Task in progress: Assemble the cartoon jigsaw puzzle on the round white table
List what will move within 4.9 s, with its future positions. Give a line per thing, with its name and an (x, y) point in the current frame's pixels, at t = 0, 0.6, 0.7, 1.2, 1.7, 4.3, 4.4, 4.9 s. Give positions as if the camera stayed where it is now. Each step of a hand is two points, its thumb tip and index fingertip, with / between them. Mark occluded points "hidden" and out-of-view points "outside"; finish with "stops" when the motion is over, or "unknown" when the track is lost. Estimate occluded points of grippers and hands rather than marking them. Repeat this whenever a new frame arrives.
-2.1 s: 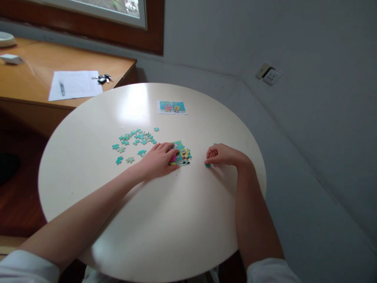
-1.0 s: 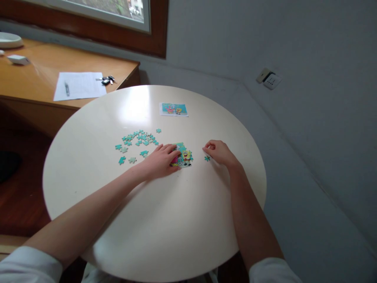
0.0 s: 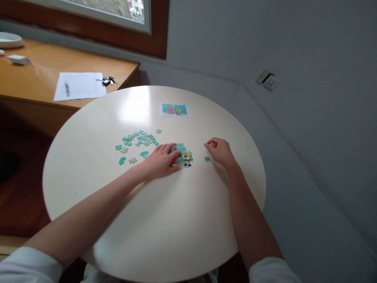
teal and pink jigsaw piece: (206, 145) (215, 147) hidden hidden hidden hidden hidden hidden
left hand: (179, 168)/(180, 154) (179, 168)/(181, 154) (180, 167)/(181, 155) (145, 136)/(150, 134) (128, 127)/(134, 125) unknown
right hand: (206, 144)/(207, 146) (215, 145)/(218, 144) (213, 146)/(217, 144) (215, 140)/(213, 139) stops

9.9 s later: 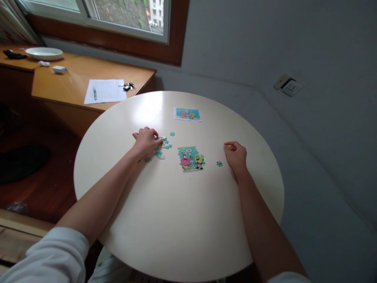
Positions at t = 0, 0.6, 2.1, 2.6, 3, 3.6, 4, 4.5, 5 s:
teal jigsaw piece: hidden hidden (162, 137) (177, 143) (180, 147) (187, 149) (204, 146) (204, 147) (202, 149)
left hand: (164, 140)/(158, 139) (163, 139)/(155, 138) (162, 138)/(163, 138) (174, 142)/(175, 143) (179, 147)/(181, 145) (186, 151)/(185, 150) (182, 151)/(183, 152) (182, 158)/(185, 155) (181, 156)/(185, 156)
right hand: (225, 145)/(224, 145) (225, 145)/(224, 145) (225, 145)/(224, 145) (222, 144)/(220, 143) (214, 143)/(213, 143) (189, 153)/(185, 149) (202, 146)/(201, 144) (202, 147)/(201, 142) (202, 149)/(199, 147)

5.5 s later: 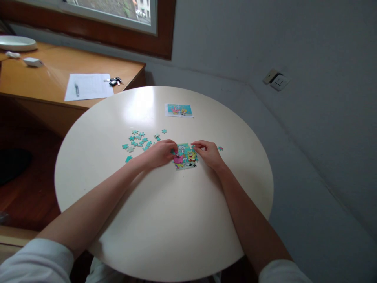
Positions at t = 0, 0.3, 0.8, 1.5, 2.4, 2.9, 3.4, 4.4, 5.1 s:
left hand: (173, 154)/(178, 154) (172, 154)/(178, 154) (173, 154)/(179, 154) (173, 154)/(178, 154) (175, 154)/(179, 154) (172, 148)/(175, 147) (136, 125)/(139, 124) (127, 130)/(131, 128) (129, 131)/(132, 130)
right hand: (193, 148)/(189, 146) (193, 148)/(189, 146) (192, 148)/(189, 147) (197, 143)/(194, 143) (204, 140)/(202, 140) stops

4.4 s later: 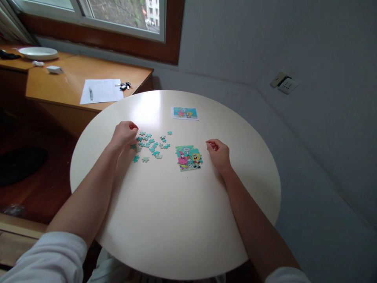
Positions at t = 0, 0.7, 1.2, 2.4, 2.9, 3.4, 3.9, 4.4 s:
left hand: (135, 131)/(139, 130) (137, 132)/(140, 131) (144, 134)/(143, 133) (143, 130)/(145, 129) (148, 130)/(147, 128) (147, 130)/(147, 127) (146, 130)/(147, 127) (144, 132)/(144, 129)

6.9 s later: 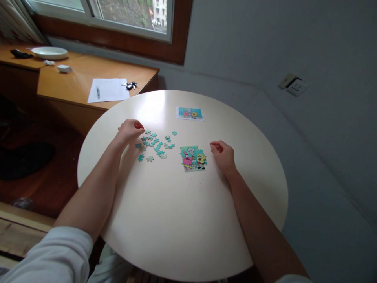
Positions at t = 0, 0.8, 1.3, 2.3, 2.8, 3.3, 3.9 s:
right hand: (211, 145)/(209, 145) (211, 145)/(210, 145) (211, 144)/(209, 145) (211, 145)/(210, 145) (227, 138)/(225, 137) (243, 138)/(241, 137) (231, 140)/(231, 140)

